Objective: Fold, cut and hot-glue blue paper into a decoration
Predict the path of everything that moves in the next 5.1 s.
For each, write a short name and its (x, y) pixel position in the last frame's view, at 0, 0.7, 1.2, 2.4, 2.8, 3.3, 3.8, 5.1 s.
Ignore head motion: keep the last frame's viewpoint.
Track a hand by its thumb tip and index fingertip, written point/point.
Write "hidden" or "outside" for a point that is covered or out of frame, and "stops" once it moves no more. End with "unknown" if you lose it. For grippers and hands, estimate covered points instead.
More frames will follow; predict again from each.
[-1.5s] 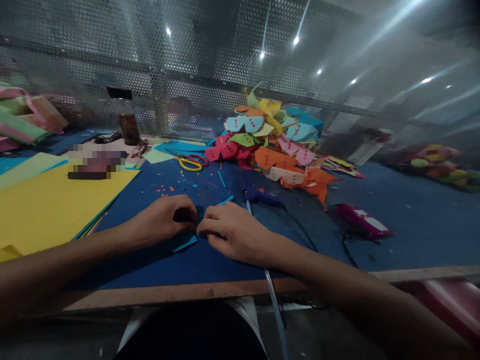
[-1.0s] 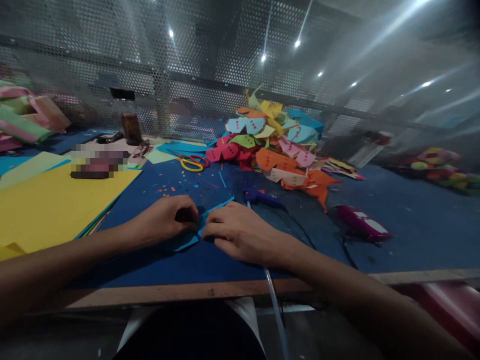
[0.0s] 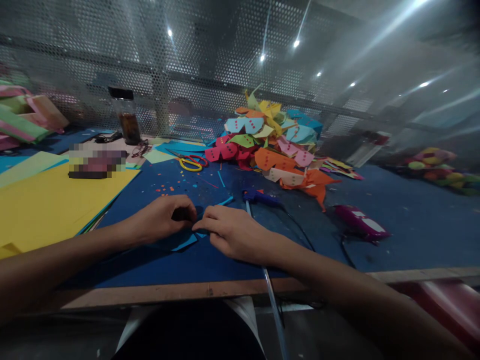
left hand: (191, 222)/(194, 223) (188, 221)/(193, 222) (190, 222)/(193, 222) (190, 221)/(193, 223) (188, 221)/(193, 221) (180, 220)/(193, 221) (189, 234)/(190, 227) (176, 225)/(176, 230)
right hand: (211, 232)/(194, 230) (216, 230)/(200, 234) (212, 231)/(194, 230) (214, 232)/(194, 231) (218, 233)/(207, 243) (207, 217)/(200, 213) (211, 218)/(207, 217) (191, 221)/(186, 222)

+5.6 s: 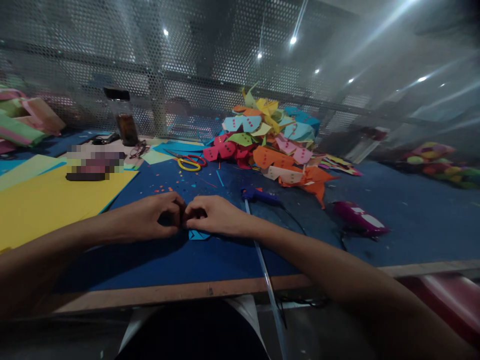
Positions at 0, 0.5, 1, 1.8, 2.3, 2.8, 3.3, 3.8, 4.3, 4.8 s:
left hand: (176, 227)/(174, 231) (179, 228)/(177, 233) (181, 229)/(175, 234) (178, 228)/(175, 230) (182, 228)/(179, 221) (180, 228)/(179, 222) (178, 229)/(180, 221) (177, 229)/(180, 222) (180, 230)/(177, 232) (176, 229)/(174, 232)

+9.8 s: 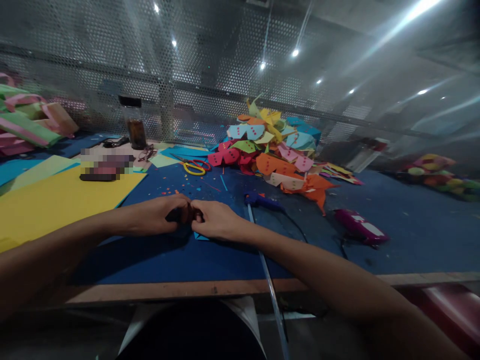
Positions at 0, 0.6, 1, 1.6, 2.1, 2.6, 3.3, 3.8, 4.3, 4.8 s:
blue paper decoration: (198, 236) (198, 235) (197, 238) (198, 229) (197, 223) (187, 195) (199, 200) (199, 208) (200, 213) (204, 217)
left hand: (178, 221)/(183, 223) (175, 222)/(182, 223) (177, 222)/(183, 224) (175, 222)/(186, 222) (180, 215)/(192, 214) (179, 194)/(181, 192) (196, 204)/(189, 201) (199, 208)/(192, 208) (205, 206)/(195, 208) (216, 197)/(203, 200)
right hand: (195, 223)/(194, 222) (195, 223)/(196, 222) (191, 227)/(195, 223) (203, 221)/(204, 219) (201, 216)/(203, 215) (231, 161)/(230, 161) (207, 179)/(217, 192) (214, 170)/(206, 188) (205, 182)/(208, 191) (207, 182)/(210, 189)

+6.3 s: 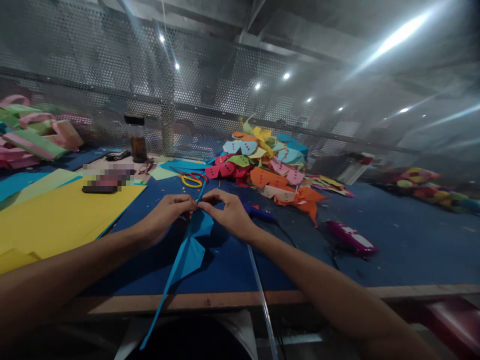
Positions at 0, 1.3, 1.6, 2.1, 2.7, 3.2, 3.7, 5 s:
blue paper decoration: (192, 234) (201, 236) (202, 237) (203, 237) (205, 234) (205, 233) (206, 230) (208, 227)
left hand: (201, 207)/(195, 213) (207, 215)/(197, 217) (208, 217)/(196, 220) (208, 218)/(195, 222) (208, 220)/(197, 225) (208, 219)/(198, 224) (208, 223)/(193, 224) (207, 225)/(198, 226)
right hand: (198, 204)/(199, 203) (200, 202)/(201, 205) (200, 203)/(202, 207) (200, 203)/(203, 209) (198, 202)/(207, 209) stops

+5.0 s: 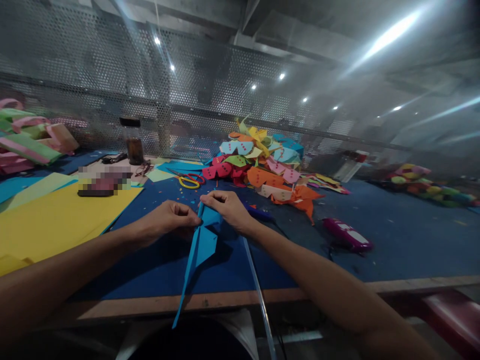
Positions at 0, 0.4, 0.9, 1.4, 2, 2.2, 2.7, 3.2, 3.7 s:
blue paper decoration: (205, 228) (205, 226) (189, 192) stops
left hand: (204, 225)/(195, 227) (205, 222)/(196, 228) (192, 190)/(181, 202) (192, 189)/(182, 198) (186, 187)/(178, 197) (187, 189)/(179, 198) (190, 190)/(180, 199) (192, 191)/(182, 199) (194, 192)/(185, 199)
right hand: (199, 197)/(205, 209) (200, 194)/(204, 206) (201, 190)/(204, 207) (191, 213)/(200, 224) (201, 212)/(189, 207) (195, 218)/(189, 214) (193, 219)/(190, 215) (194, 216)/(190, 214) (191, 215)/(195, 209)

